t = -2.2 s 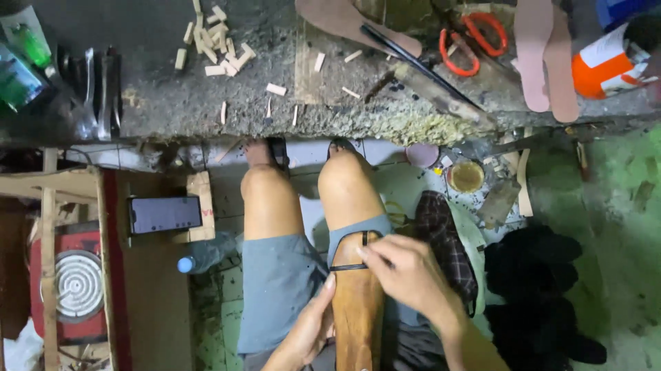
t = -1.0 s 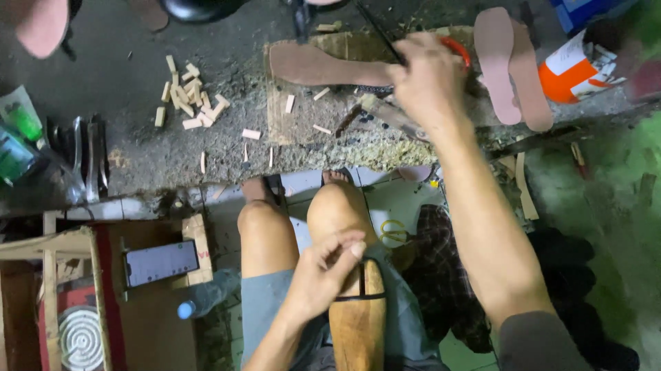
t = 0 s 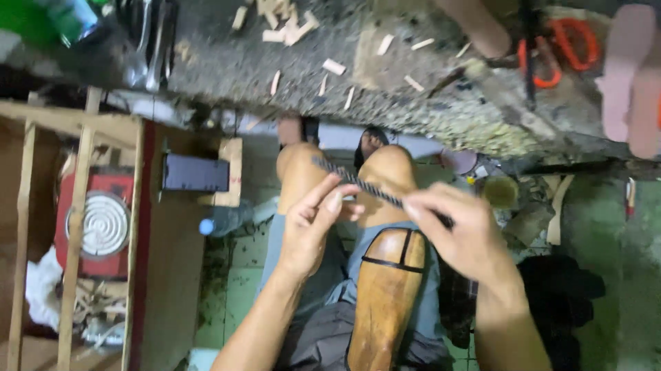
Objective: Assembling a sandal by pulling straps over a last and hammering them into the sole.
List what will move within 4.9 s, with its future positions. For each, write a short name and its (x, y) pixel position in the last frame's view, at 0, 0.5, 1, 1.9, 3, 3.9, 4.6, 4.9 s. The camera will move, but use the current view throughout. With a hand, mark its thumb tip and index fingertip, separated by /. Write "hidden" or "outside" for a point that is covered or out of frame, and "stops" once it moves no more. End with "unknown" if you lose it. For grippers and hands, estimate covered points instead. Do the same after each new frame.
wooden shoe last with sandal: (384, 299) (384, 299) (384, 299) (384, 299) (339, 345) (358, 331) (330, 272) (303, 229)
black braided strap: (380, 194) (389, 247) (380, 250) (397, 278) (330, 306) (363, 349) (322, 246) (280, 227)
left hand: (340, 197)/(343, 172) (339, 219)/(341, 219) (357, 238)/(356, 236) (377, 279)/(365, 279) (301, 306)/(289, 302) (342, 350)/(312, 340) (312, 303)/(267, 216) (291, 253)/(271, 242)
right hand: (407, 202)/(398, 197) (423, 268)/(418, 253) (418, 280)/(409, 272) (426, 278)/(422, 277) (367, 281)/(358, 284) (391, 307)/(382, 301) (315, 288)/(300, 242) (291, 238)/(310, 246)

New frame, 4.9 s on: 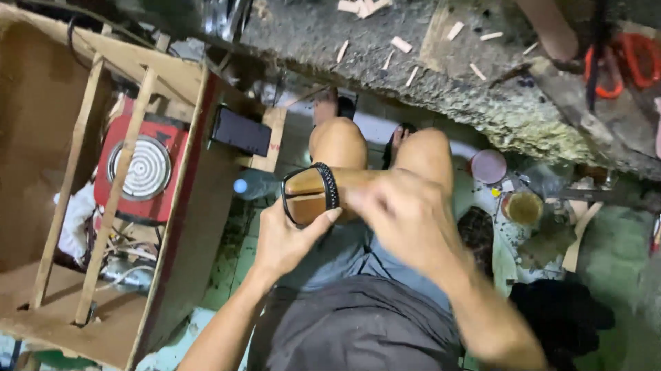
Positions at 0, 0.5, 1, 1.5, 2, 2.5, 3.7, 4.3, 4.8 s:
wooden shoe last with sandal: (349, 193) (364, 196) (375, 184) (389, 171) (401, 164) (403, 160) (370, 155) (371, 154) (373, 200)
black braided strap: (329, 185) (339, 197) (342, 189) (360, 186) (370, 180) (370, 176) (345, 143) (335, 143) (353, 171)
metal hammering tool: (573, 108) (573, 108) (573, 108) (573, 108) (573, 108) (573, 108) (508, 207) (382, 175) (378, 265)
left hand: (338, 211)/(316, 199) (323, 191)/(310, 180) (328, 212)/(320, 167) (356, 206)/(359, 166) (369, 196)/(368, 170) (369, 193)/(371, 165) (350, 165)/(344, 133) (350, 179)/(335, 136) (390, 119)/(379, 122)
right hand: (348, 191)/(363, 204) (357, 250)/(358, 270) (362, 212)/(357, 229) (373, 205)/(364, 225) (377, 205)/(367, 222) (369, 200)/(359, 210) (426, 190)/(452, 173) (371, 207)/(389, 196) (373, 282)/(377, 276)

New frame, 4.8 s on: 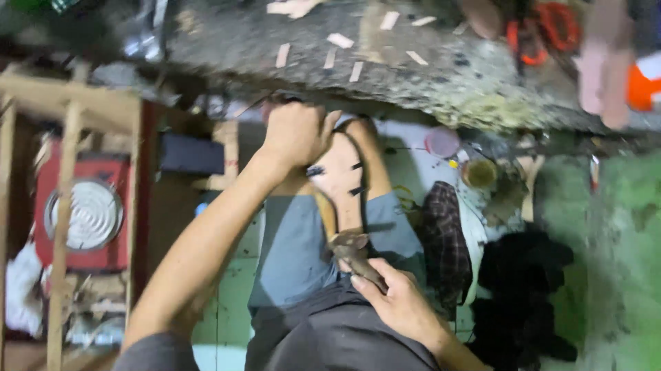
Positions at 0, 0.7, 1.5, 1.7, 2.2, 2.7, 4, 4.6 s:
wooden shoe last with sandal: (341, 196) (354, 207) (353, 208) (351, 203) (353, 211) (313, 241) (384, 256) (396, 256)
black braided strap: (315, 171) (330, 176) (329, 169) (329, 170) (308, 197) (284, 227) (382, 229) (402, 238)
metal hammering tool: (358, 260) (472, 227) (367, 168) (515, 222) (482, 44) (483, 63) stops
left hand: (340, 113)/(329, 117) (362, 127)/(346, 140) (360, 130)/(347, 145) (364, 123)/(332, 137) (394, 155)/(365, 141) (253, 211)/(252, 178) (347, 225)/(390, 224) (377, 247)/(383, 258)
right hand: (358, 277)/(360, 269) (412, 224)/(416, 229) (363, 193)/(378, 184) (440, 216)/(402, 206) (472, 65)/(495, 61) (341, 277)/(337, 235) (414, 233)/(418, 219) (525, 104)/(520, 112)

